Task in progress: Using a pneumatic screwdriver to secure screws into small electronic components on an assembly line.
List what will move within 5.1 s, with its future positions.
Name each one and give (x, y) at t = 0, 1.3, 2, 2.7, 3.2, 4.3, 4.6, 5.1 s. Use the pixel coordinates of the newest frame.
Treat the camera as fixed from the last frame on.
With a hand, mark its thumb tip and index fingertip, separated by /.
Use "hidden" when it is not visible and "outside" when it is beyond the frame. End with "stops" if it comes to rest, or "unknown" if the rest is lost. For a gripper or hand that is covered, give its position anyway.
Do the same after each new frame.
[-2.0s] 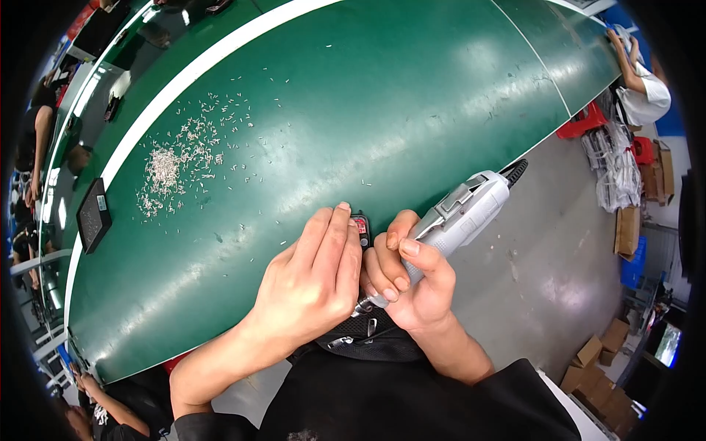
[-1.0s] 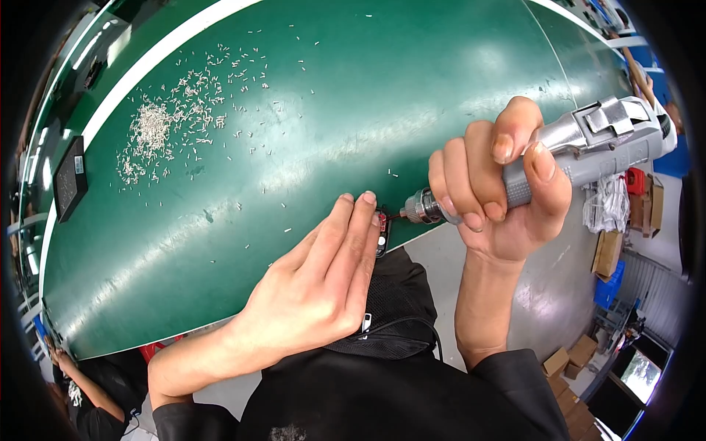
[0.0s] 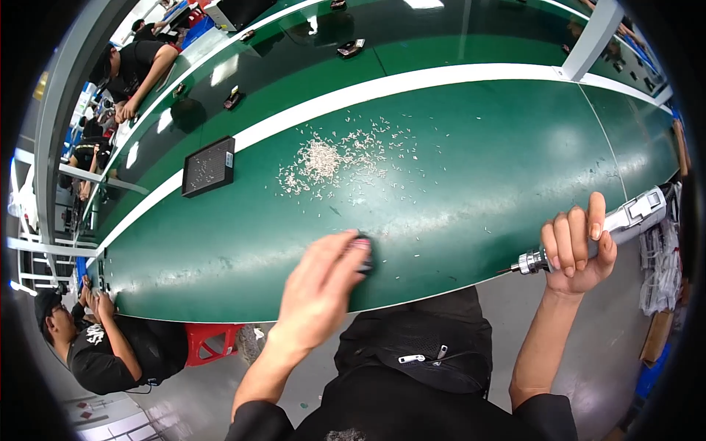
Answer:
silver-gray power screwdriver: (601, 232) (571, 236) (551, 270) (546, 280) (535, 262) (560, 249) (562, 245) (566, 258)
small black electronic component: (363, 254) (149, 250) stops
small black electronic component: (233, 99) (233, 99) (233, 99) (233, 99) (233, 99) (182, 137) (221, 110) (467, 247)
left hand: (352, 273)/(361, 245) (260, 200)/(258, 195) (419, 305)/(425, 308) (435, 301)/(427, 303) (344, 256)/(360, 262) (187, 140)/(181, 126) (218, 121)/(226, 92) (439, 258)/(469, 235)
right hand: (609, 235)/(595, 234) (580, 220)/(574, 222) (588, 254)/(575, 253) (581, 265)/(570, 262) (569, 241)/(562, 240) (577, 235)/(571, 237) (578, 233)/(572, 233) (571, 252)/(565, 253)

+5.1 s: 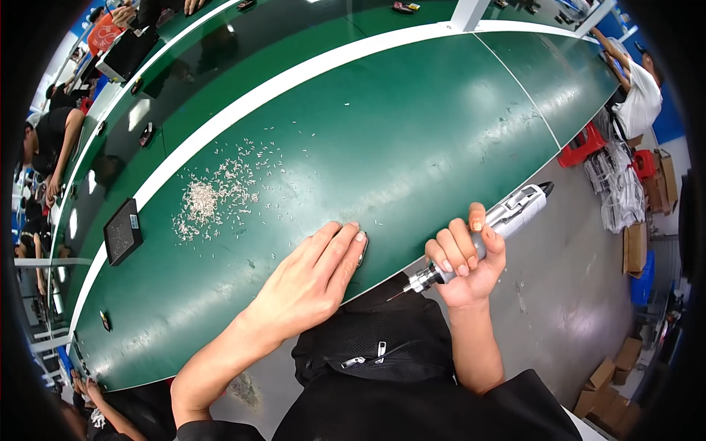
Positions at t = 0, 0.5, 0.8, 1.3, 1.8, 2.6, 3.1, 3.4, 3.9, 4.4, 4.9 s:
silver-gray power screwdriver: (483, 236) (439, 270) (440, 270) (492, 259) (465, 212) (443, 213) (459, 212) (495, 210) (479, 203) (476, 207) (478, 210)
small black electronic component: (361, 251) (369, 257) (378, 262) (377, 272) (374, 273) (372, 273) (366, 276) (292, 298) (107, 321) stops
left hand: (335, 270)/(359, 238) (347, 268)/(362, 244) (357, 283)/(365, 259) (357, 297)/(363, 268) (352, 299)/(360, 270) (354, 308)/(361, 277) (353, 300)/(359, 269) (307, 317)/(319, 289) (169, 279)/(157, 265) (180, 251)/(176, 246) (176, 250)/(173, 247)
right hand: (488, 227)/(480, 231) (420, 283)/(411, 285) (406, 284)/(398, 282) (494, 261)/(484, 258) (470, 197)/(444, 194) (395, 238)/(399, 227) (396, 252)/(404, 243) (517, 198)/(504, 198) (490, 187)/(483, 189) stops

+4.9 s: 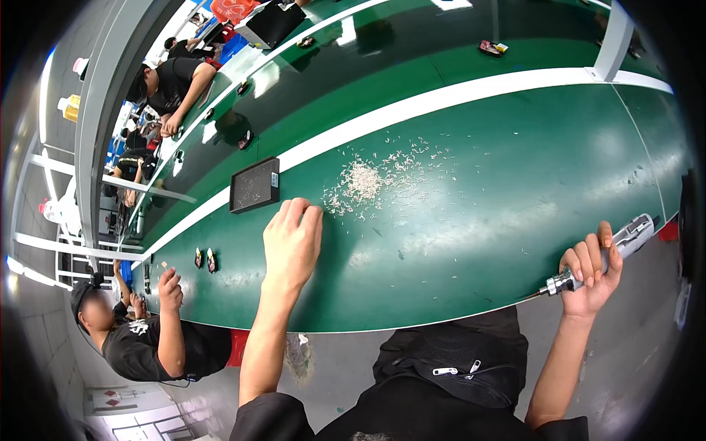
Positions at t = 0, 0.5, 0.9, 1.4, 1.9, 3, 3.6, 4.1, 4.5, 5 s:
silver-gray power screwdriver: (601, 258) (598, 284) (577, 307) (578, 311) (579, 320) (591, 271) (589, 277) (591, 276) (594, 277) (592, 271)
small black electronic component: (245, 140) (245, 140) (245, 140) (245, 140) (245, 140) (245, 140) (220, 159) (215, 163) (219, 139) (485, 270)
left hand: (319, 218)/(318, 214) (436, 303)/(431, 301) (450, 322)/(461, 326) (461, 324)/(467, 326) (462, 324)/(467, 325) (209, 191)/(209, 187) (223, 163)/(215, 156) (221, 162)/(214, 163) (219, 144)/(212, 132) (460, 274)/(497, 245)
right hand: (615, 242)/(608, 244) (630, 270)/(622, 270) (610, 292)/(598, 292) (617, 303)/(604, 299) (615, 316)/(605, 308) (611, 251)/(606, 253) (606, 264)/(601, 263) (603, 262)/(597, 263) (605, 270)/(599, 270) (602, 262)/(596, 262)

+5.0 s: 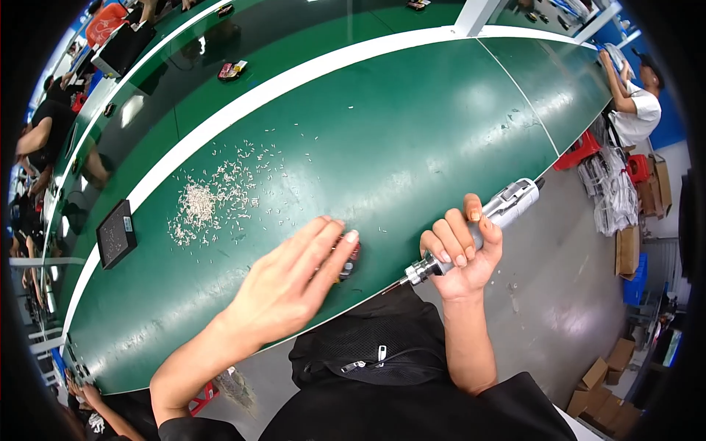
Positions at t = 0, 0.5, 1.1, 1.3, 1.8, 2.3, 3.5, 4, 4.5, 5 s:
silver-gray power screwdriver: (477, 229) (464, 269) (440, 272) (444, 267) (503, 221) (466, 203) (474, 226) (516, 250) (480, 192) hidden
small black electronic component: (349, 260) (377, 258) (382, 262) (384, 262) (379, 272) (382, 275) (384, 272) (354, 278) (184, 311) (113, 316)
left hand: (320, 273)/(349, 234) (355, 279)/(374, 240) (360, 283)/(375, 256) (366, 285)/(378, 258) (351, 298)/(364, 264) (354, 296)/(365, 265) (361, 291)/(374, 266) (340, 304)/(354, 277) (137, 306)/(112, 296) (176, 253)/(172, 250)
right hand: (486, 218)/(479, 220) (465, 267)/(457, 274) (412, 276)/(405, 277) (414, 279)/(405, 278) (517, 206)/(491, 209) (478, 186)/(446, 195) (414, 259)/(414, 243) (504, 275)/(490, 251) (501, 167)/(487, 170) unknown

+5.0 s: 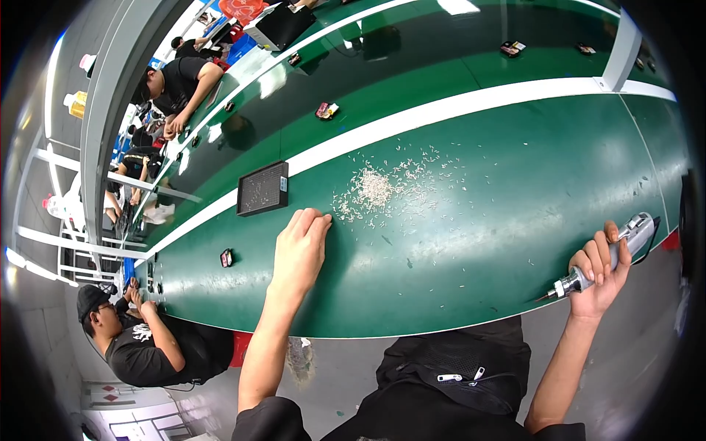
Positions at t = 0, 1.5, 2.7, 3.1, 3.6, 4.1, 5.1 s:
silver-gray power screwdriver: hidden (573, 321) (571, 316) (590, 275) (592, 270) (594, 267) (562, 308)
small black electronic component: (327, 110) (327, 110) (327, 110) (327, 110) (280, 140) (334, 132) (511, 294)
left hand: (328, 226)/(326, 222) (432, 342)/(437, 348) (457, 334)/(462, 339) (310, 204)/(309, 219) (284, 142)/(269, 128) (334, 144)/(330, 111) (491, 309)/(510, 290)

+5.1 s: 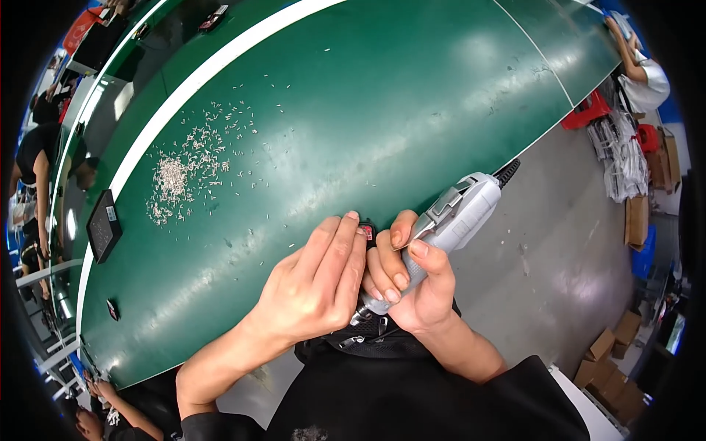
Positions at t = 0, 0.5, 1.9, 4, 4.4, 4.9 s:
silver-gray power screwdriver: (439, 232) (519, 220) (474, 169) (509, 156) (503, 152) (504, 175)
small black electronic component: (366, 233) (367, 252) (369, 256) (121, 309) stops
left hand: (345, 260)/(356, 231) (349, 270)/(352, 243) (350, 278)/(352, 253) (350, 203)/(360, 179) (347, 210)/(352, 187) (348, 251)/(346, 242)
right hand: (415, 247)/(400, 247) (552, 201)/(521, 201) (380, 233)/(390, 210) (529, 134)/(519, 141) (526, 133)/(513, 140) (527, 144)/(513, 156)

